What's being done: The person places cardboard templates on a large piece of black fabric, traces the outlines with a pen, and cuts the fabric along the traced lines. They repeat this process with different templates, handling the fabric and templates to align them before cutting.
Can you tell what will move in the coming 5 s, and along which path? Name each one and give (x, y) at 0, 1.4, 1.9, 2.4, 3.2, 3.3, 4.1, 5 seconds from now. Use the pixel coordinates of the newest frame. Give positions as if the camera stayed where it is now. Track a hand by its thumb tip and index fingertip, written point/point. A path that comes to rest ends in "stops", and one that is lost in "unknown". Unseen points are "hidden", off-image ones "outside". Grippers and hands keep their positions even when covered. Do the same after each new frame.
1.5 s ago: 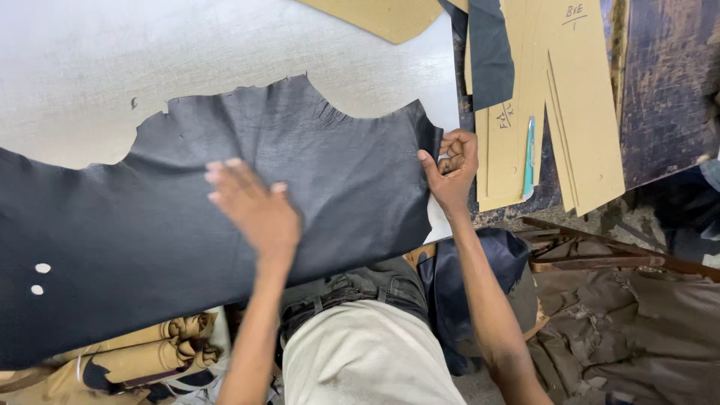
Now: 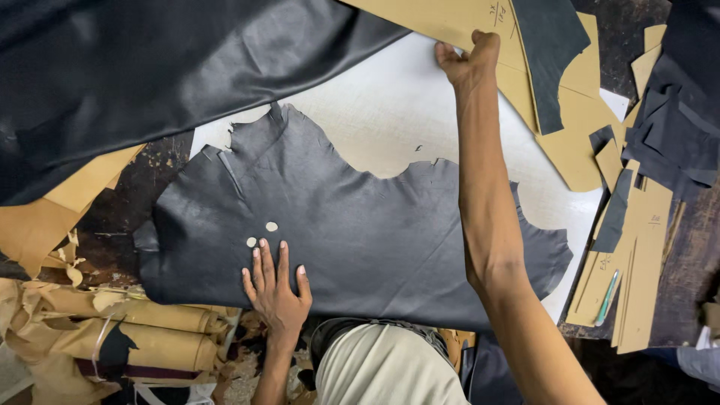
large cardboard template with white edge: (416, 16) (494, 239) (434, 246) (433, 240) (451, 245) (451, 256) (432, 255) (429, 249)
left hand: (299, 266)/(283, 242) (301, 241)/(296, 214) (327, 276)/(314, 244) (328, 276)/(316, 247) (338, 272)/(316, 237) (335, 272)/(312, 238) (326, 273)/(304, 240) (319, 270)/(297, 237)
right hand: (479, 33)/(469, 45) (509, 300)/(509, 282) (448, 287)/(451, 281) (548, 284)/(560, 279) (579, 352)/(578, 339) outside/(570, 398) outside/(567, 398) (542, 394)/(557, 370)

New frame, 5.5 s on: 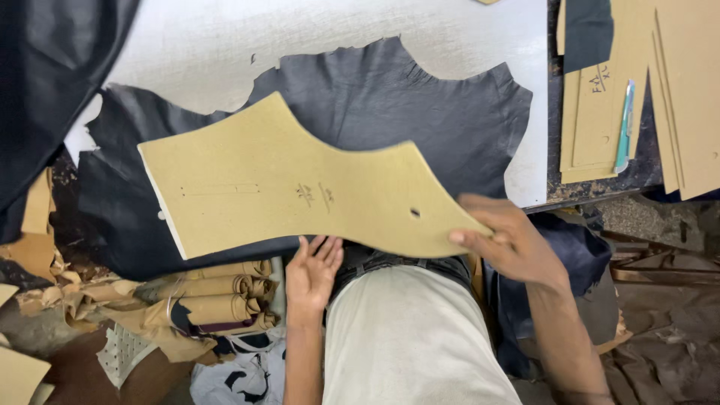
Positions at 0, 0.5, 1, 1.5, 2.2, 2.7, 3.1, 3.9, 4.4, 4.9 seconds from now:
large cardboard template with white edge: (298, 191) (106, 179) (365, 150) (345, 149) (337, 155) (334, 154) (315, 183) (345, 172) (366, 150) (325, 159)
left hand: (297, 239)/(309, 233) (49, 208)/(58, 222) (304, 117)/(306, 93) (227, 209)/(194, 189) (224, 217)/(196, 204) (221, 218)/(198, 204) (220, 252)/(205, 245) (278, 251)/(274, 244) (287, 260)/(289, 262) (208, 235)/(197, 224)
right hand: (451, 230)/(442, 225) (399, 234)/(385, 220) (502, 170)/(501, 165) (499, 175)/(501, 173) (499, 184)/(508, 165) (490, 182)/(502, 162) (469, 202)/(497, 153) (472, 192)/(494, 146) (472, 180)/(497, 141) (464, 192)/(498, 137)

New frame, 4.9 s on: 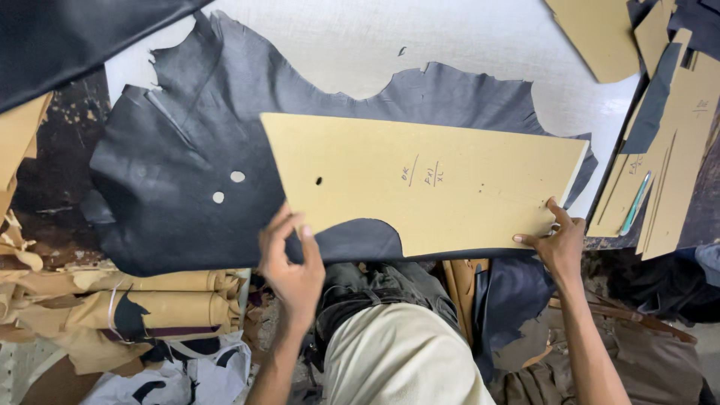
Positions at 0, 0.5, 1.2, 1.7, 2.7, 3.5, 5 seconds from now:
large cardboard template with white edge: (425, 178) (422, 169) (514, 192) (460, 252) (488, 203) (578, 223) outside
left hand: (314, 230)/(308, 216) (312, 210)/(289, 182) (367, 208)/(306, 171) (339, 215)/(282, 154) (326, 219)/(269, 155) (292, 230)/(257, 205) (261, 229)/(223, 202)
right hand: (514, 236)/(552, 199) (514, 235)/(555, 197) (559, 242)/(583, 222) outside (556, 254)/(568, 237) (646, 252)/(623, 251) outside

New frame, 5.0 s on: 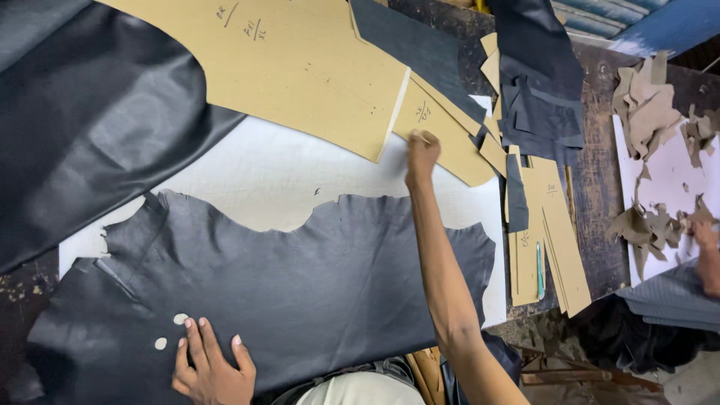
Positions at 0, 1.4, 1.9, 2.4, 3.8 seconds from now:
long cardboard template with rounded end: (433, 124) (418, 126) (403, 127) (414, 135) (419, 136)
small black leather scrap: (478, 137) (478, 137) (478, 137) (503, 180) (527, 143)
left hand: (236, 337)/(204, 321) (247, 356)/(229, 328) outside outside/(310, 380) (397, 310)/(397, 280)
right hand: (415, 135)/(413, 139) (448, 174)/(444, 167) (465, 196)/(474, 197) (491, 195)/(516, 190) (480, 168)/(479, 171)

